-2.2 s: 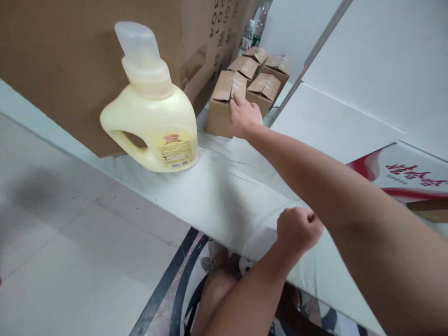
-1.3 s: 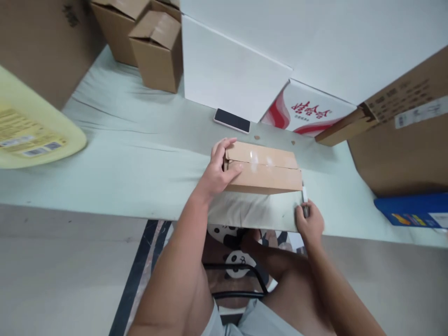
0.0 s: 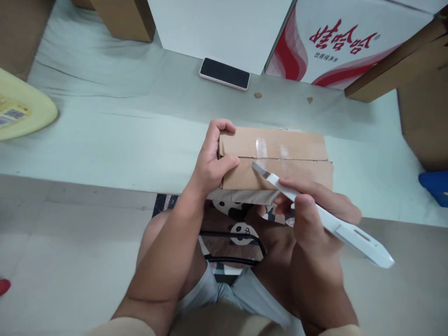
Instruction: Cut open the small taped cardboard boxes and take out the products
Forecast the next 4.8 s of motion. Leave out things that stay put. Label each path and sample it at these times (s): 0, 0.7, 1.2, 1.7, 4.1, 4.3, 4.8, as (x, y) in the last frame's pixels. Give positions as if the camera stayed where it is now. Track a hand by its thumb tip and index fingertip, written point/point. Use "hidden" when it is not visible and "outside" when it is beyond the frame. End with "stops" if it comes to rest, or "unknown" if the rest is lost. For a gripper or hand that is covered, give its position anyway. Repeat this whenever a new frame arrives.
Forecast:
small taped cardboard box: (274, 161) (274, 154) (270, 152) (270, 152) (293, 164) (293, 167) (286, 168)
white utility knife: (323, 217) (318, 206) (369, 221) (397, 215) hidden hidden hidden
yellow COME ON product box: hidden hidden hidden (274, 149) (272, 173) (277, 178) (265, 162)
left hand: (236, 157)/(236, 131) (242, 145)/(235, 129) (244, 144)/(236, 127) (246, 145)/(235, 123) (253, 177)/(234, 173) (248, 173)/(234, 173) (241, 166)/(228, 167)
right hand: (292, 194)/(277, 186) (276, 178)/(275, 171) (313, 181)/(311, 176) (367, 175)/(363, 165) (281, 180)/(288, 186) (308, 166)/(307, 180) (268, 191)/(258, 164)

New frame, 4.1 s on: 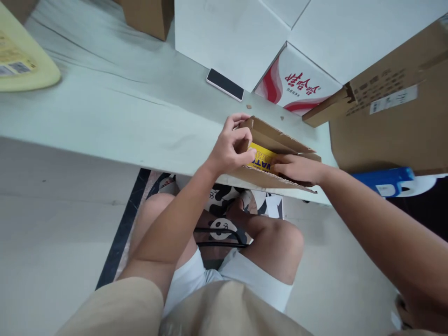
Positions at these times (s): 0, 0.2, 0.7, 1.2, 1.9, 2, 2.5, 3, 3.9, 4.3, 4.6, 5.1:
small taped cardboard box: (274, 155) (275, 157) (270, 158) (268, 155) (182, 84) (182, 76) (188, 77) stops
yellow COME ON product box: (262, 158) (267, 160) (264, 145) (269, 136) (299, 144) (277, 148) (278, 142) (277, 146) (334, 114) (307, 136) (320, 143) (317, 130)
left hand: (255, 154)/(244, 149) (252, 151)/(244, 150) (248, 146)/(240, 146) (238, 142)/(237, 136) (166, 97)/(150, 99) (172, 99)/(149, 95) (260, 156)/(257, 138) (264, 158)/(257, 133) (287, 136)/(299, 91) (290, 155)/(281, 135) (263, 156)/(259, 159) (278, 157)/(269, 162)
right hand: (269, 162)/(272, 168) (287, 149)/(284, 160) (265, 162)/(258, 146) (278, 157)/(261, 114) (303, 153)/(319, 125) (283, 154)/(291, 131) (262, 162)/(264, 150) (270, 160)/(265, 152) (344, 145)/(321, 114) (307, 150)/(295, 144) (324, 151)/(319, 150) (325, 132)/(319, 139)

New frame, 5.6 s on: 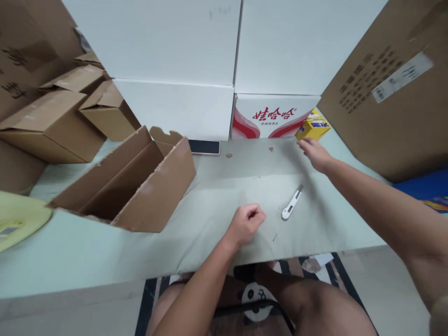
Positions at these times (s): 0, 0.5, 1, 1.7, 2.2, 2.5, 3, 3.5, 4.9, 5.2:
small taped cardboard box: (132, 182) (133, 191) (156, 181) (359, 157) (337, 131) (324, 118) stops
small taped cardboard box: (110, 110) (110, 110) (110, 110) (110, 110) (110, 110) (110, 110) (110, 110) (113, 117) (243, 208) (244, 200)
white utility knife: (292, 203) (292, 203) (292, 203) (292, 203) (292, 203) (292, 203) (292, 203) hidden (300, 197) (302, 205)
left hand: (269, 213)/(253, 222) (246, 234)/(227, 243) (236, 234)/(219, 247) (249, 230)/(233, 237) (255, 217)/(241, 222) (253, 207)/(239, 214) (233, 208)/(218, 219) (178, 212)/(158, 228) (206, 222)/(197, 186) (203, 216)/(198, 194)
right hand: (298, 141)/(299, 140) (152, 146)/(160, 123) (192, 164)/(196, 160) (398, 187)/(392, 175) (359, 137)/(348, 142) (320, 125)/(315, 130) (245, 155)/(243, 148) (106, 139)/(104, 120) (291, 198)/(290, 193) (295, 207)/(292, 199)

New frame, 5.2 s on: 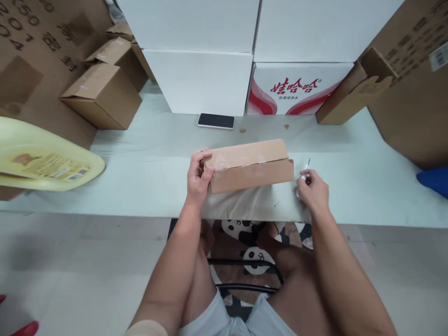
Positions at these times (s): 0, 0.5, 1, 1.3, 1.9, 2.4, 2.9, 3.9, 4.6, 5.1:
small taped cardboard box: (249, 166) (263, 174) (277, 181) (278, 182) (280, 184) (282, 184) (278, 184) (271, 185) (264, 184) (263, 186)
white utility knife: (305, 179) (312, 200) (293, 208) (292, 212) (313, 208) (367, 187) (314, 175) stops
flat yellow cream puff snack box: hidden hidden hidden hidden hidden hidden hidden (264, 191) (285, 196) (272, 187)
left hand: (212, 170)/(209, 155) (235, 189)/(226, 165) (245, 195)/(242, 166) (245, 195)/(244, 166) (246, 196)/(245, 164) (244, 190)/(234, 161) (240, 176)/(232, 171) (215, 181)/(230, 182) (292, 200)/(295, 204) (271, 200)/(282, 194)
right hand: (298, 180)/(297, 174) (305, 194)/(301, 186) (271, 203)/(267, 201) (270, 207)/(262, 203) (285, 197)/(278, 203) (350, 176)/(354, 172) unknown

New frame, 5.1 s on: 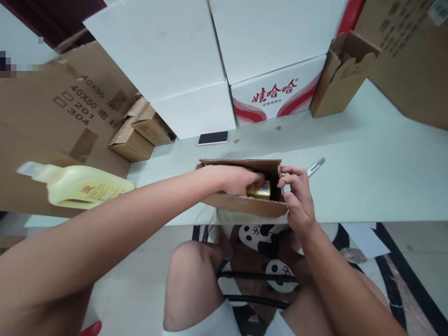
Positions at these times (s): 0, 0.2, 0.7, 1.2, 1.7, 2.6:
small taped cardboard box: (244, 189) (243, 188) (243, 173) (190, 148) stops
flat yellow cream puff snack box: (258, 189) (255, 184) (110, 99) (204, 193) (245, 167) (244, 140)
left hand: (248, 202)/(258, 195) (244, 192)/(253, 182) (100, 126)/(72, 122) (188, 192)/(181, 187) (223, 186)/(221, 178) (199, 148)/(199, 147)
right hand: (285, 191)/(277, 193) (277, 204)/(274, 189) (261, 182)/(277, 167) (232, 187)/(229, 179) (246, 182)/(258, 168) (246, 165)/(270, 134)

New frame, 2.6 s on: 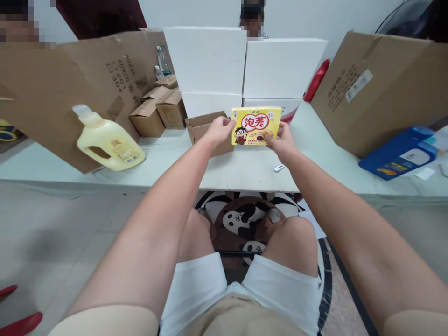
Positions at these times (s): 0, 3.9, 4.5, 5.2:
small taped cardboard box: (206, 132) (297, 111) (289, 114) (289, 114)
left hand: (235, 121)/(233, 122) (247, 157)/(241, 160) (236, 156)/(229, 159) (207, 153)/(198, 156)
right hand: (259, 134)/(271, 125) (312, 106)/(301, 118) (240, 128)/(240, 131) (164, 117)/(165, 110)

